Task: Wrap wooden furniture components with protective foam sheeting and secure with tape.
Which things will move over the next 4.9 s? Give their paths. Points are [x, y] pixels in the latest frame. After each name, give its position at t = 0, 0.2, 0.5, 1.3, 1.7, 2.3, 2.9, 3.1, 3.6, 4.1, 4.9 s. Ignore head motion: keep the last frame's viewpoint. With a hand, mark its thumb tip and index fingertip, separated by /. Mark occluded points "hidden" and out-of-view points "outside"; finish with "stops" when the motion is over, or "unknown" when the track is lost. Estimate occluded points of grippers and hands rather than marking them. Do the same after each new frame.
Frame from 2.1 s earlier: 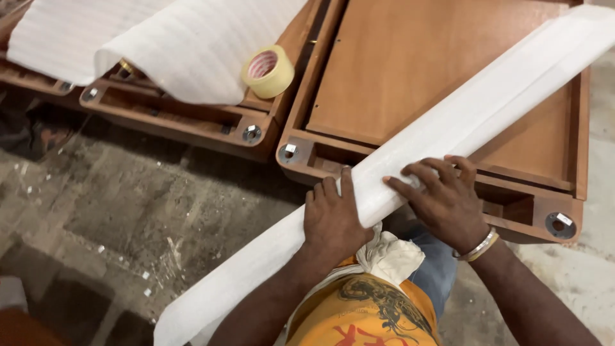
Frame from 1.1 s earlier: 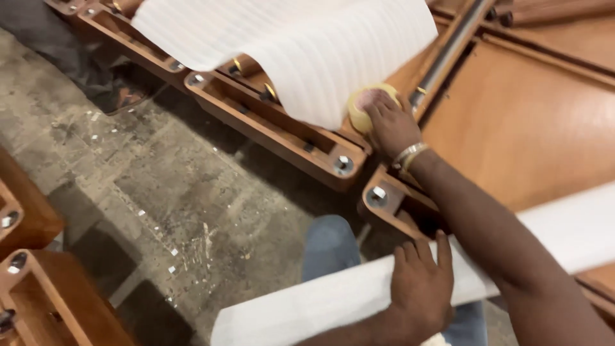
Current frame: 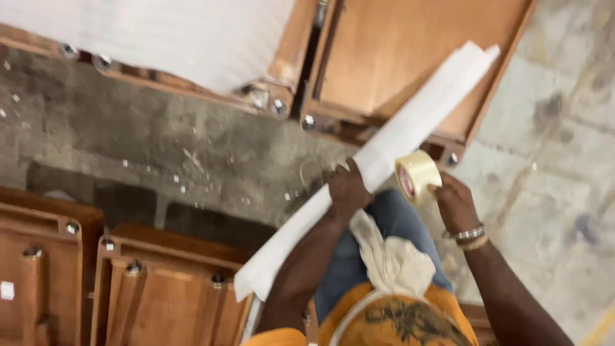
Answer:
long white foam-wrapped bundle: [367, 168] [371, 190] [391, 201] [399, 209] [403, 211] [404, 207] [406, 206] [405, 208] [399, 204] [394, 185] [414, 180]
roll of clear packing tape: [417, 177] [429, 176] [389, 147] [395, 166] [388, 162] [401, 168] [403, 168] [406, 171] [407, 168] [446, 203] [444, 211]
left hand: [373, 199]/[347, 159] [380, 217]/[350, 172] [405, 227]/[367, 187] [357, 171]/[360, 174] [382, 179]/[375, 172] [393, 164]/[381, 152] [404, 165]/[386, 148] [398, 163]/[391, 149] [374, 161]/[377, 162] [383, 173]/[371, 165] [417, 205]/[402, 169]
right hand: [430, 185]/[424, 175] [450, 175]/[444, 177] [401, 152]/[395, 152] [410, 174]/[399, 175] [399, 163]/[391, 154] [405, 161]/[396, 139] [400, 155]/[396, 155] [395, 155]/[389, 151] [407, 165]/[402, 142] [430, 190]/[428, 188] [435, 214]/[439, 206]

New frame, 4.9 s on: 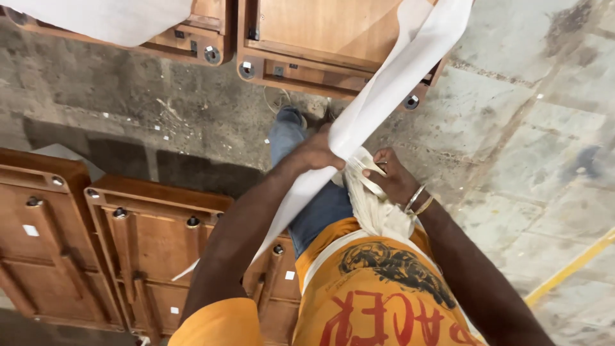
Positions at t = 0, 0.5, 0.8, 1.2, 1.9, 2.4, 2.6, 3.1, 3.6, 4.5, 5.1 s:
long white foam-wrapped bundle: [344, 141] [406, 191] [395, 150] [405, 134] [352, 155] [333, 173] [329, 165] [315, 163] [327, 143] [322, 144] [312, 153]
roll of clear packing tape: [370, 173] [323, 116] [344, 152] [335, 142] [307, 123] [302, 127] [305, 130] [383, 156] [403, 147] [334, 197] [399, 171]
left hand: [341, 168]/[336, 128] [385, 250]/[386, 149] [376, 213]/[334, 145] [366, 185]/[347, 146] [338, 154]/[326, 135] [327, 151]/[316, 127] [305, 139]/[301, 140] [342, 129]/[348, 123] [367, 129]/[372, 127] [366, 126]/[369, 126] [350, 155]/[319, 111]
right hand: [365, 176]/[371, 167] [359, 150]/[358, 127] [361, 143]/[357, 120] [371, 139]/[367, 115] [384, 147]/[386, 148] [289, 104]/[293, 98] [293, 112]/[295, 106] [357, 139]/[363, 128] [374, 127]/[380, 124] [336, 221]/[341, 214] [388, 160]/[387, 150]

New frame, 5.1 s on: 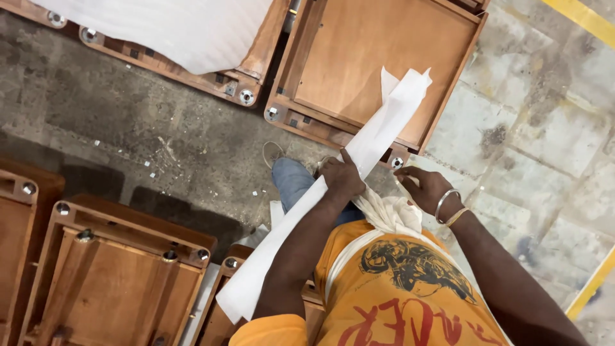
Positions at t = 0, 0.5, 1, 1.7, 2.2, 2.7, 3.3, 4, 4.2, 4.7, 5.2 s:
long white foam-wrapped bundle: [327, 183] [367, 189] [405, 232] [360, 228] [364, 297] [339, 268] [288, 278] hidden outside [237, 260] [267, 288]
roll of clear packing tape: [410, 192] [432, 106] [305, 199] [285, 184] [285, 153] [287, 105] [171, 145] hidden hidden hidden hidden
left hand: [361, 187]/[338, 148] [358, 226]/[363, 165] [460, 291]/[522, 304] [206, 134]/[247, 86] [257, 201]/[234, 160] [187, 175]/[178, 119] [220, 208]/[264, 168] outside/[162, 213] outside/[214, 213] [156, 90]/[263, 75] [332, 83]/outside
right hand: [403, 181]/[399, 176] [420, 111]/[414, 98] [336, 114]/[328, 104] [328, 92]/[322, 76] [289, 105]/[286, 80] [241, 143]/[267, 89] [125, 245]/[111, 146] unknown

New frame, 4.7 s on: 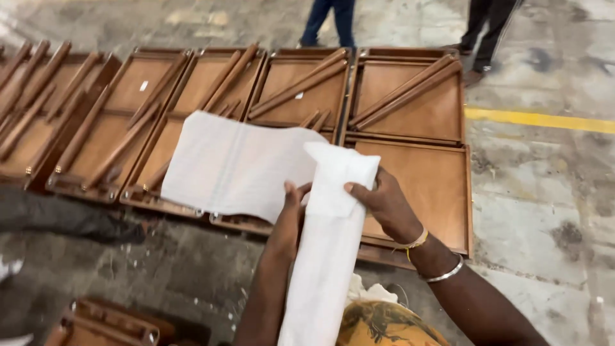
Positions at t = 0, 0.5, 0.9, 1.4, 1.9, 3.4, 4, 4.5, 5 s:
long white foam-wrapped bundle: [322, 269] [339, 276] [336, 284] [329, 301] [334, 304] [355, 292] [342, 305] [345, 296] [353, 299]
roll of clear packing tape: hidden hidden [447, 159] [417, 209] [418, 220] hidden [393, 249] [400, 234] [423, 260]
left hand: [291, 186]/[322, 185] [341, 166]/[301, 133] [341, 187]/[318, 163] [344, 203]/[296, 167] [356, 199]/[308, 174] [375, 214]/[373, 210] [367, 224]/[363, 215] [372, 219]/[334, 177] [381, 223]/[356, 198]
right hand: [348, 188]/[348, 170] [366, 178]/[367, 159] [434, 150]/[418, 141] [366, 188]/[345, 181] [358, 208]/[353, 171] [399, 196]/[382, 187] [324, 185]/[329, 195] [348, 158]/[339, 149] [402, 230]/[388, 225]

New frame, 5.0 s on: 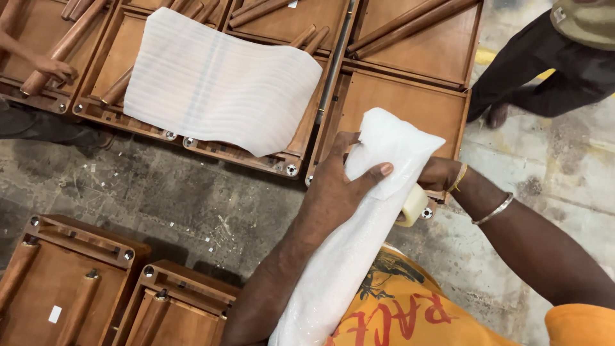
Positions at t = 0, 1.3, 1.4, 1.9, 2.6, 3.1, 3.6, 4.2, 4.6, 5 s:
long white foam-wrapped bundle: [346, 245] [323, 239] [327, 237] [345, 222] [321, 206] [356, 201] [349, 207] [352, 197] [355, 188] [319, 241]
roll of clear packing tape: [411, 205] [394, 177] [397, 183] [403, 192] [367, 203] [386, 207] [389, 218] [370, 193] [391, 193] [409, 192]
left hand: [391, 169]/[361, 136] [342, 156]/[319, 144] [350, 159]/[328, 141] [397, 189]/[406, 179] [338, 172]/[326, 152] [372, 191]/[377, 175] [372, 212]/[373, 196] unknown
right hand: [397, 174]/[381, 166] [393, 175]/[384, 175] [394, 178]/[387, 175] [381, 177]/[381, 160] [348, 186]/[340, 179] [372, 190]/[366, 187] [373, 208]/[369, 208] [336, 208]/[333, 208] [346, 202]/[337, 191] [394, 186]/[390, 176]

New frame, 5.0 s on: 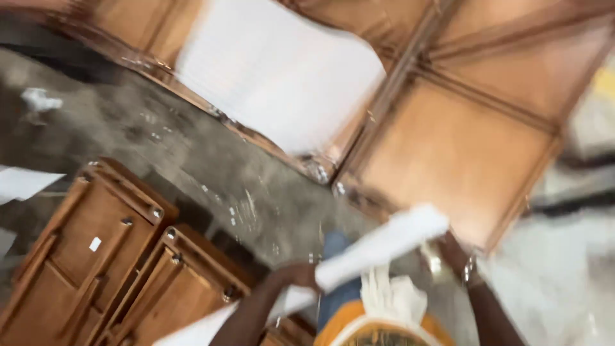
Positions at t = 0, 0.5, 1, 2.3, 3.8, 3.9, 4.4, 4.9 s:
long white foam-wrapped bundle: [322, 276] [358, 224] [359, 191] [380, 179] [351, 184] [342, 184] [313, 194] [304, 189]
roll of clear packing tape: [435, 259] [454, 248] [447, 224] [428, 248] [485, 210] stops
left hand: [321, 291]/[328, 265] [355, 226]/[361, 223] [355, 194]/[356, 189] [447, 208]/[449, 211] [282, 194]/[291, 197] [277, 192]/[285, 192] [278, 202]/[285, 193] [257, 190]/[267, 179]
right hand: [423, 241]/[423, 225] [453, 224]/[462, 226] [445, 198]/[459, 205] [432, 220]/[437, 225] [333, 180]/[330, 159] [315, 184]/[310, 163] [296, 191]/[302, 184] [288, 187]/[295, 181]

